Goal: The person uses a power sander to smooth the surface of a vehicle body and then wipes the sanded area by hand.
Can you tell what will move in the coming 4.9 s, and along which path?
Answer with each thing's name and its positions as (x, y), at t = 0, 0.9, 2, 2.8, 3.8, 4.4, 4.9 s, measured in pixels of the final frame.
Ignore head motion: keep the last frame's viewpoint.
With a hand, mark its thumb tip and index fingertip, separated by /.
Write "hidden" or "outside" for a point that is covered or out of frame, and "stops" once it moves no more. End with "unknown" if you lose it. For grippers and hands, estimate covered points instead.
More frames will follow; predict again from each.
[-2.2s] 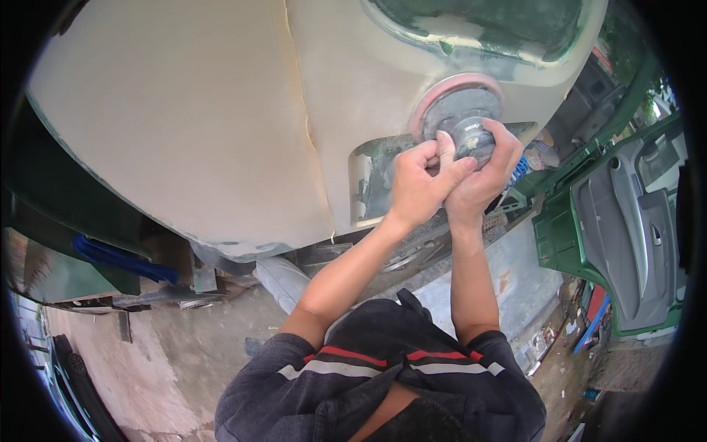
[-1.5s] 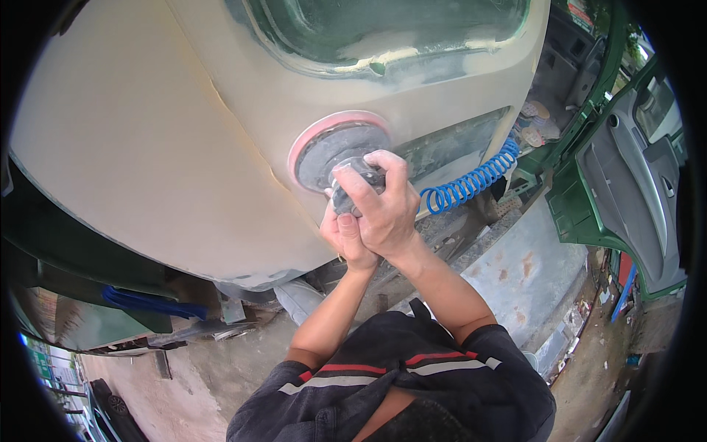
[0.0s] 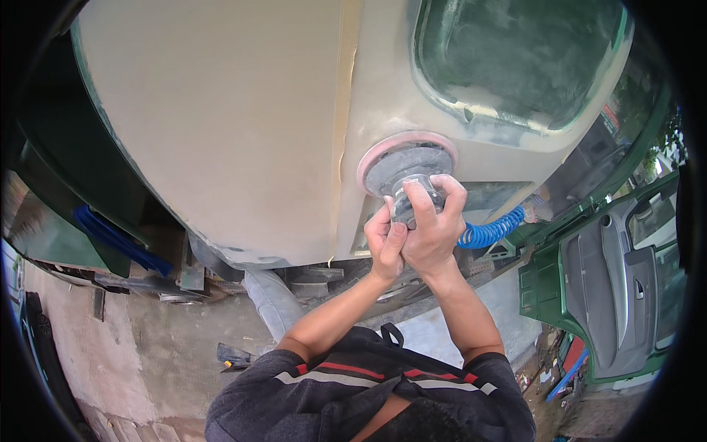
pneumatic orbital sander with pink disc: (411, 182) (430, 141) (427, 136) (447, 40) outside (455, 20) (427, 97)
left hand: (404, 220)/(412, 195) (413, 197)/(432, 174) (428, 174)/(442, 164) (437, 87)/(462, 105) (464, 26)/(494, 49) (452, 74)/(481, 81) (420, 149)/(445, 153)
right hand: (403, 202)/(418, 175) (412, 177)/(415, 145) (423, 155)/(425, 123) (440, 74)/(446, 26) (469, 24)/outside (461, 56)/(450, 8) (425, 140)/(416, 101)

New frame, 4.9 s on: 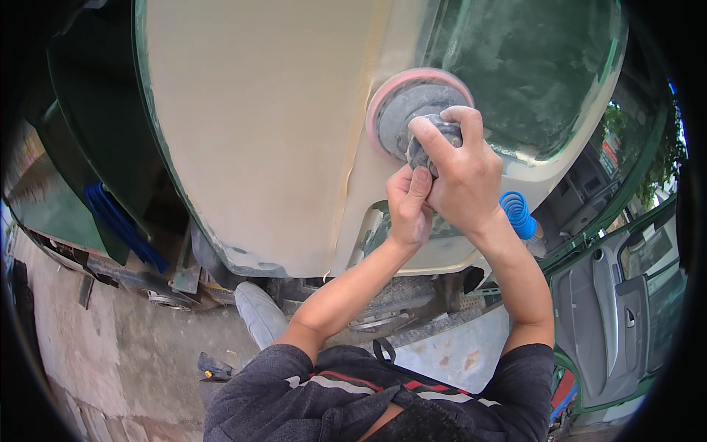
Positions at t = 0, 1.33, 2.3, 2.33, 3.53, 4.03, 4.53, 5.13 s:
pneumatic orbital sander with pink disc: (425, 125) (401, 203) (402, 186) (402, 191) (390, 219) (459, 198) (414, 177) (432, 198)
left hand: (416, 168)/(438, 174) (381, 241)/(405, 219) (383, 230)/(408, 208) (383, 232)/(407, 210) (374, 252)/(393, 231) (448, 228)/(434, 232) (426, 212)/(417, 218) (427, 231)/(413, 234)
right hand: (421, 160)/(415, 126) (391, 233)/(381, 217) (394, 218)/(385, 202) (394, 221)/(384, 206) (382, 246)/(374, 230) (437, 207)/(464, 194) (405, 194)/(426, 173) (408, 211)/(432, 196)

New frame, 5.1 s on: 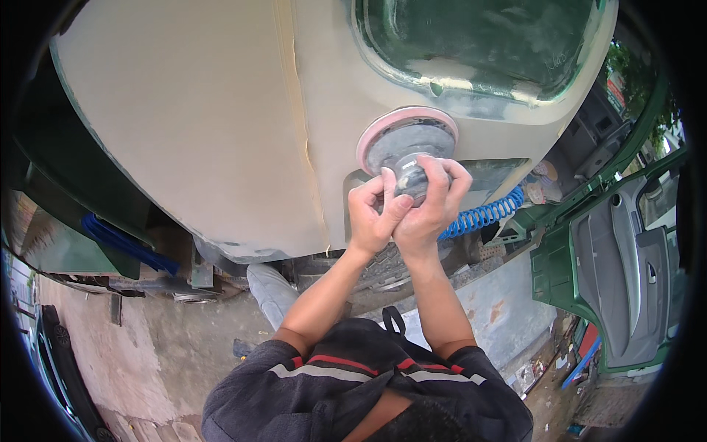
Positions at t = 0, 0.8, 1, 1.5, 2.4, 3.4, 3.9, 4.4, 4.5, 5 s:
pneumatic orbital sander with pink disc: (411, 158) (489, 155) (538, 148) (446, 148) (533, 143) (483, 138) (533, 136) (406, 127) (469, 135) (378, 164)
left hand: (410, 197)/(397, 200) (492, 182)/(475, 184) (538, 172)/(516, 175) (438, 180)/(434, 179) (533, 169)/(513, 173) (480, 172)/(468, 174) (530, 160)/(513, 170) (382, 171)/(397, 158) (460, 165)/(453, 168) (364, 204)/(379, 185)
right hand: (385, 178)/(408, 157) (477, 162)/(509, 151) (521, 150)/(548, 148) (437, 165)/(464, 143) (518, 145)/(547, 140) (471, 150)/(501, 135) (519, 140)/(548, 132) (392, 159)/(411, 126) (458, 148)/(485, 128) (374, 197)/(385, 165)

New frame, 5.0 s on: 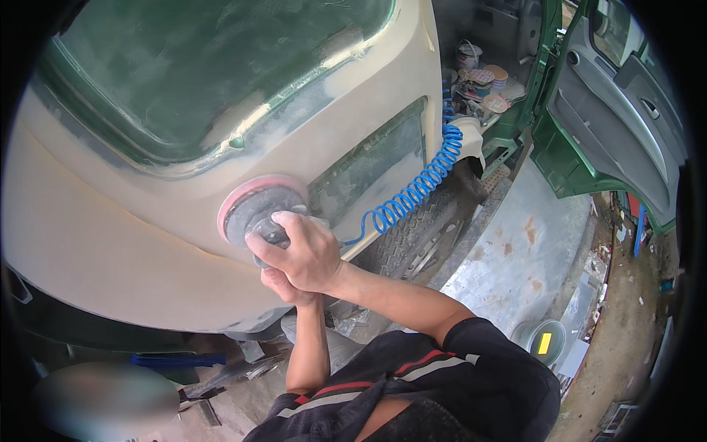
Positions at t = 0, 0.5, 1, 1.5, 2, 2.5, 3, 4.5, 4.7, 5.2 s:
pneumatic orbital sander with pink disc: (266, 221) (369, 135) (403, 90) (372, 103) (383, 105) (330, 120) (389, 65) (243, 189) (298, 185) (251, 206)
left hand: (276, 261)/(292, 228) (381, 169)/(378, 173) (410, 123)/(407, 133) (378, 141)/(380, 144) (379, 148)/(374, 168) (355, 146)/(358, 177) (413, 87)/(415, 118) (282, 211)/(293, 240) (321, 216)/(314, 225) (266, 241)/(254, 233)
right hand: (275, 253)/(264, 224) (356, 157)/(378, 128) (388, 109)/(413, 79) (362, 121)/(384, 92) (360, 127)/(387, 98) (338, 139)/(339, 92) (389, 82)/(394, 42) (262, 204)/(242, 166) (294, 201)/(288, 174) (256, 227)/(244, 204)

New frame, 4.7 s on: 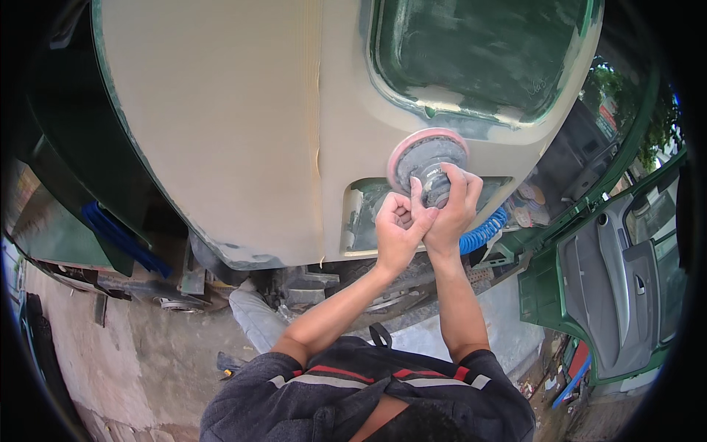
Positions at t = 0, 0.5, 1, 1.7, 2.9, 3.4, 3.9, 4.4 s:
pneumatic orbital sander with pink disc: (431, 172) (394, 157) (402, 167) (390, 139) (392, 25) outside hidden (572, 100)
left hand: (430, 205)/(410, 208) (392, 190)/(366, 178) (403, 196)/(377, 181) (395, 181)/(365, 164) (407, 45)/(380, 52) outside unknown
right hand: (417, 180)/(439, 161) (377, 175)/(398, 152) (386, 177)/(410, 154) (377, 162)/(400, 135) (395, 46)/(413, 8) outside unknown

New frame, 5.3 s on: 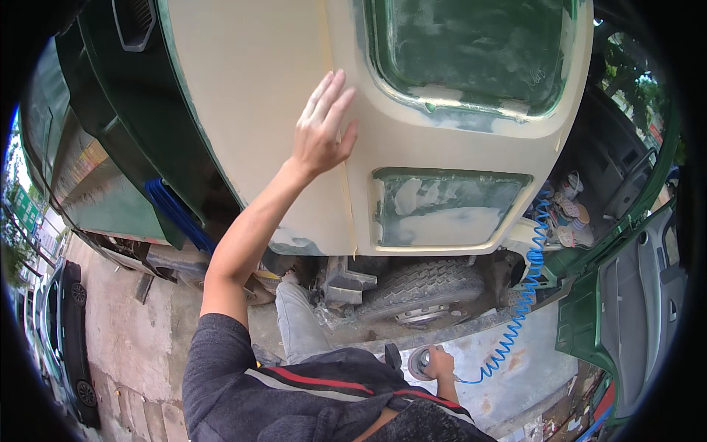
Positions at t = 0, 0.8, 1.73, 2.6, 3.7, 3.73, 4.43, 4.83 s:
pneumatic orbital sander with pink disc: (422, 362) (417, 392) (422, 385) (455, 382) (482, 345) (483, 345) (483, 325) (458, 279)
left hand: (353, 119)/(355, 92) outside (394, 164)/(362, 135) (393, 26)/outside (394, 186)/(358, 165) (392, 183)/(356, 160) (386, 144)/(349, 120) (387, 222)/(375, 196)
right hand: (424, 368)/(430, 351) (412, 399)/(417, 387) (423, 391)/(425, 377) (453, 384)/(456, 370) (482, 354)/(486, 335) (484, 354)/(488, 335) (485, 333)/(485, 310) (461, 290)/(464, 266)

